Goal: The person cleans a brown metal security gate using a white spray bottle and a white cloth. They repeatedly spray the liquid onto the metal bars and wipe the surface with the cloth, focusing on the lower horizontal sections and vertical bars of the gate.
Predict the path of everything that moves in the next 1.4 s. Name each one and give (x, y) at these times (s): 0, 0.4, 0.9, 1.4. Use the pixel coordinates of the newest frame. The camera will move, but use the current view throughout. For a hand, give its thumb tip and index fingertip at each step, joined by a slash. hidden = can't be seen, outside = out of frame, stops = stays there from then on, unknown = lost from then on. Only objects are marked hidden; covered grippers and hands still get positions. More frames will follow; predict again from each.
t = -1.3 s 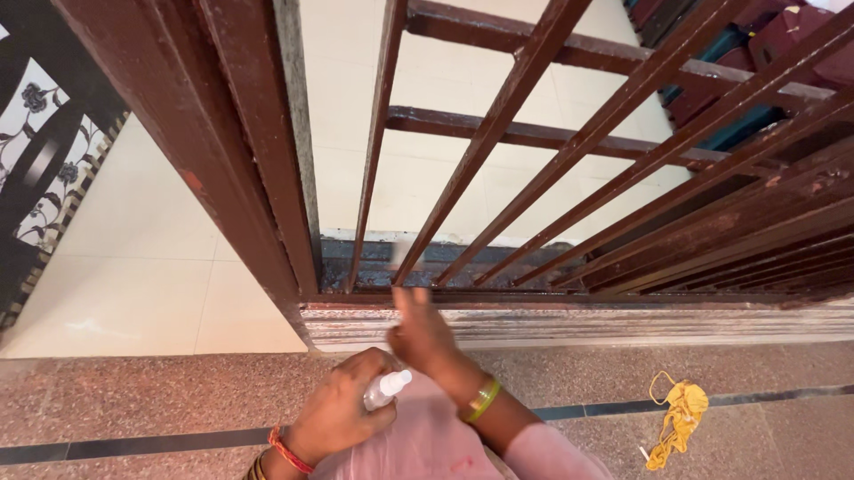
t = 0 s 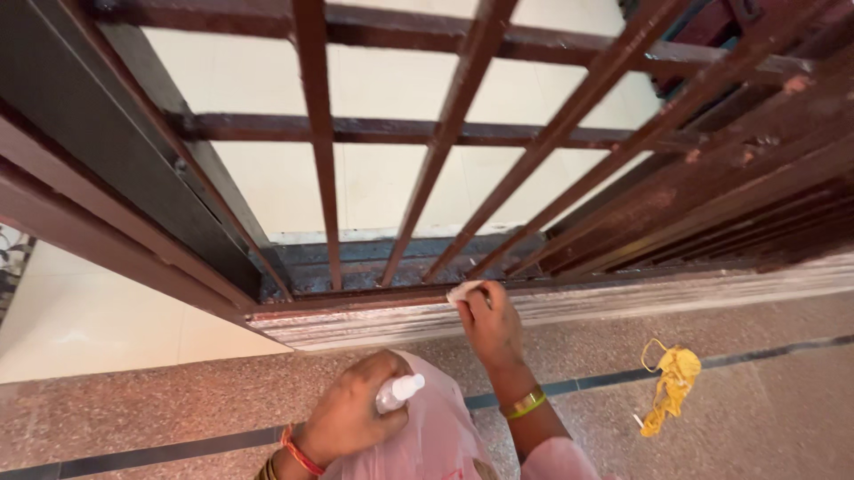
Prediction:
small white spray bottle: (396, 392) (343, 395) (281, 374) (330, 339)
small white cloth: (463, 291) (402, 292) (267, 305) (402, 296)
left hand: (398, 409)/(402, 380) (348, 409)/(351, 383) (299, 382)/(290, 351) (346, 346)/(335, 319)
right hand: (458, 302)/(469, 291) (407, 304)/(410, 279) (278, 341)/(265, 311) (401, 315)/(399, 308)

